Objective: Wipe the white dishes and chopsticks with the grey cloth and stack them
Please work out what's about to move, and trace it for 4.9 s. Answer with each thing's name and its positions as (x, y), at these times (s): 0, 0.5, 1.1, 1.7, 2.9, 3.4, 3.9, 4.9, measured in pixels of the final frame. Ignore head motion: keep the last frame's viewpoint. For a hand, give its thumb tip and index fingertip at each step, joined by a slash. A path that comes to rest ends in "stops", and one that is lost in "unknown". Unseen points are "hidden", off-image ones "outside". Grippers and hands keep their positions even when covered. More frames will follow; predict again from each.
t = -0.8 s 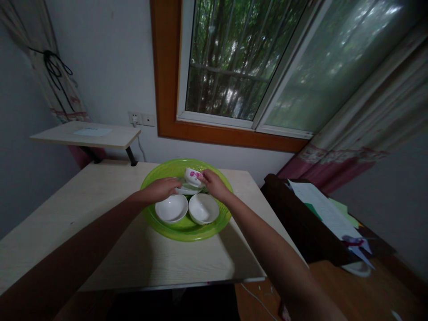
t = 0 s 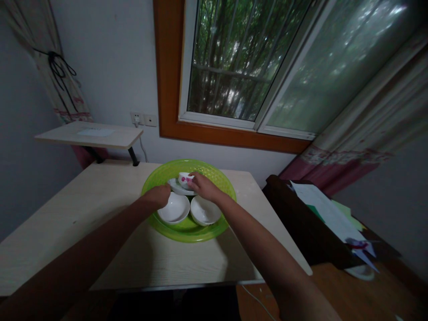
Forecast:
white bowl with pink flowers: (187, 181) (188, 179) (186, 182) (179, 183) (180, 187) stops
white bowl with pink flowers: (173, 208) (173, 207) (164, 176) (171, 165) (171, 166) (173, 169) (174, 171) (180, 180)
white bowl with pink flowers: (205, 210) (205, 210) (205, 210) (205, 210) (204, 210) (205, 208) (208, 203) (210, 176)
left hand: (167, 200)/(169, 193) (166, 194)/(168, 195) (153, 175)/(157, 174) (161, 170)/(163, 169) (160, 169)/(163, 167) (161, 170)/(164, 170) (161, 171)/(165, 171) (171, 177)/(173, 172)
right hand: (189, 184)/(189, 177) (190, 196)/(191, 193) (187, 201)/(186, 195) (188, 200)/(185, 196) (208, 195)/(206, 195) (210, 192)/(211, 194) (215, 189)/(215, 189) (219, 173)/(218, 177)

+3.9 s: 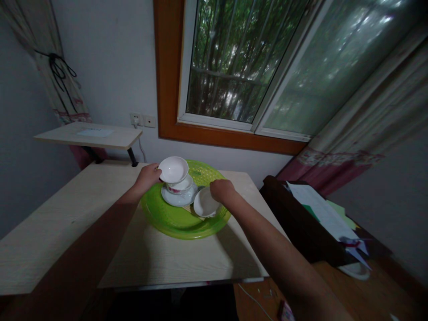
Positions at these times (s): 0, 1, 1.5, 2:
white bowl with pink flowers: (173, 171) (179, 180) (181, 182) (182, 186)
white bowl with pink flowers: (207, 202) (208, 177) (196, 169) (184, 175)
left hand: (160, 172)/(164, 171) (170, 177)/(171, 172) (174, 175)/(174, 176) (176, 170)/(175, 173)
right hand: (214, 189)/(213, 190) (217, 173)/(216, 177) (208, 172)/(206, 171) (196, 176)/(195, 180)

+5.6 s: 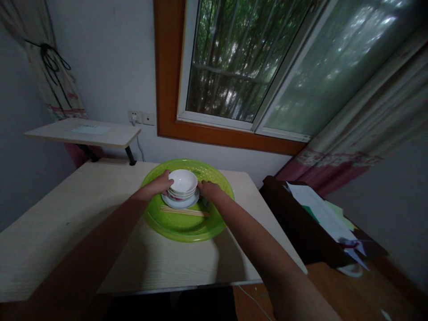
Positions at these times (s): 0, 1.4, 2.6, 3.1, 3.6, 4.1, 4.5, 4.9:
grey cloth: (204, 198) (205, 187) (204, 195) (205, 180) (211, 177) (205, 172) (193, 178) (191, 179)
pair of wooden chopsticks: (185, 210) (202, 218) (176, 164) (178, 169) (186, 170) stops
right hand: (200, 192)/(198, 185) (211, 179)/(206, 174) (206, 189)/(205, 185) (210, 171)/(207, 176) (215, 167)/(213, 172) (205, 169)/(210, 176) (198, 173)/(196, 168) (194, 176)/(194, 173)

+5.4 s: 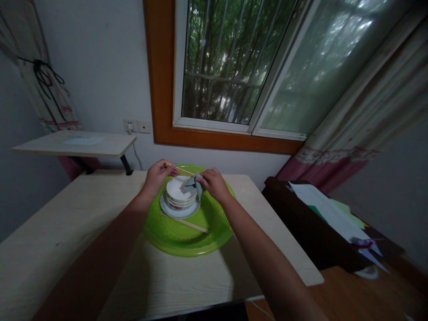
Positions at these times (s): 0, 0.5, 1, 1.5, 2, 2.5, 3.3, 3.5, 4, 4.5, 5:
grey cloth: (193, 183) (189, 185) (195, 182) (189, 185) (193, 182) (189, 186) (196, 181) (195, 181) (196, 180) (213, 166) (188, 185)
pair of wooden chopsticks: (185, 171) (188, 174) (180, 167) (188, 175) (182, 168) (187, 175) (181, 168) (181, 169) (182, 168) (191, 177) (187, 177)
left hand: (177, 166)/(174, 167) (183, 172)/(184, 173) (162, 159)/(163, 165) (183, 173)/(180, 179) (168, 164)/(168, 168) (182, 175)/(180, 178) (165, 163)/(164, 164) (167, 164)/(167, 165) (164, 162)/(165, 165) (173, 168)/(173, 170) (181, 173)/(180, 175)
right hand: (196, 180)/(198, 179) (193, 180)/(194, 178) (198, 177)/(200, 176) (193, 181)/(195, 179) (199, 176)/(200, 174) (194, 180)/(195, 178) (201, 176)/(202, 174) (199, 177)/(200, 175) (203, 173)/(203, 173) (219, 165)/(217, 163) (194, 182)/(189, 178)

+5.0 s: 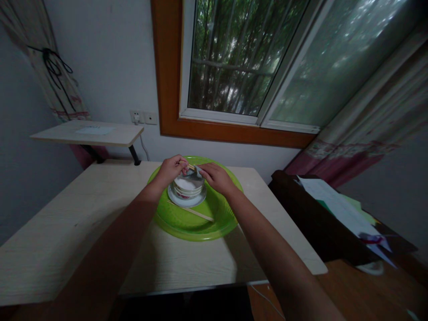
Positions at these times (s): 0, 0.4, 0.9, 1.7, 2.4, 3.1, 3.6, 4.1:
pair of wooden chopsticks: (193, 168) (189, 164) (192, 166) (182, 158) (194, 170) (193, 168) (183, 162) (191, 165)
left hand: (188, 163)/(187, 165) (177, 155)/(178, 158) (185, 160)/(184, 161) (160, 149)/(160, 150) (191, 165)/(188, 164) (190, 164)/(188, 165) (168, 151)/(166, 150) (186, 159)/(183, 159)
right hand: (201, 172)/(195, 168) (200, 171)/(199, 170) (201, 172)/(199, 170) (208, 165)/(208, 164) (204, 167)/(200, 164) (198, 173)/(197, 170) (202, 172)/(200, 169) (200, 172)/(198, 167)

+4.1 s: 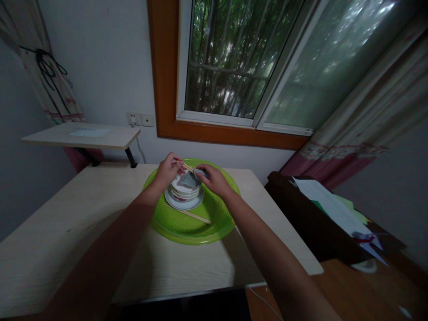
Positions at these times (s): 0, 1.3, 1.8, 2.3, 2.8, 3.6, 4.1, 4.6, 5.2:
grey cloth: (191, 178) (193, 176) (199, 170) (205, 163) (200, 167) (210, 165) (216, 169) (204, 171) (197, 174)
pair of wooden chopsticks: (189, 168) (183, 161) (179, 159) (182, 154) (194, 163) (184, 156) (192, 166) (189, 168) (191, 170)
left hand: (183, 162)/(181, 161) (178, 156)/(170, 149) (178, 155)/(176, 154) (182, 158)/(186, 153) (188, 168)/(188, 166) (173, 161)/(175, 163) (180, 167)/(181, 169) (182, 169)/(183, 170) (187, 171)/(188, 175)
right hand: (197, 174)/(195, 169) (199, 174)/(198, 168) (200, 171)/(201, 167) (211, 164)/(212, 160) (205, 169)/(205, 165) (217, 162)/(219, 161) (223, 159)/(226, 160) (204, 170)/(206, 171) (200, 174)/(200, 171)

